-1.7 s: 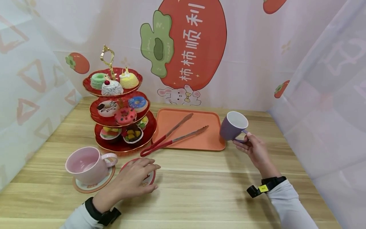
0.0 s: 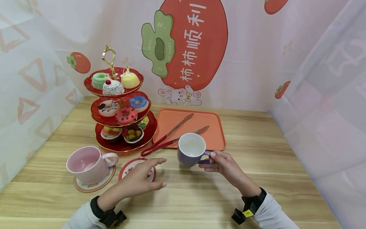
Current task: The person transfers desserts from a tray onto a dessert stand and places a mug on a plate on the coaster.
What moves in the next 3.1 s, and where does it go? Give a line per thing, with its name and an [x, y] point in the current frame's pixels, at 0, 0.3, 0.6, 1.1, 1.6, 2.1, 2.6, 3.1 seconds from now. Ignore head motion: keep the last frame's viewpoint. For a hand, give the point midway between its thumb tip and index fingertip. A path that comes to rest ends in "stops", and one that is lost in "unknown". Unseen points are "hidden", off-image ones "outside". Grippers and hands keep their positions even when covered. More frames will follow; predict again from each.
purple mug with white interior: [191, 150] [186, 155] [181, 160] [175, 163] [174, 164] [168, 163] [156, 161] [143, 163]
left hand: [164, 172] [165, 168] [167, 165] [170, 164] [170, 165] [163, 164] [150, 163] [138, 164]
right hand: [209, 160] [205, 165] [201, 168] [196, 171] [195, 171] [189, 167] [196, 164] [201, 163]

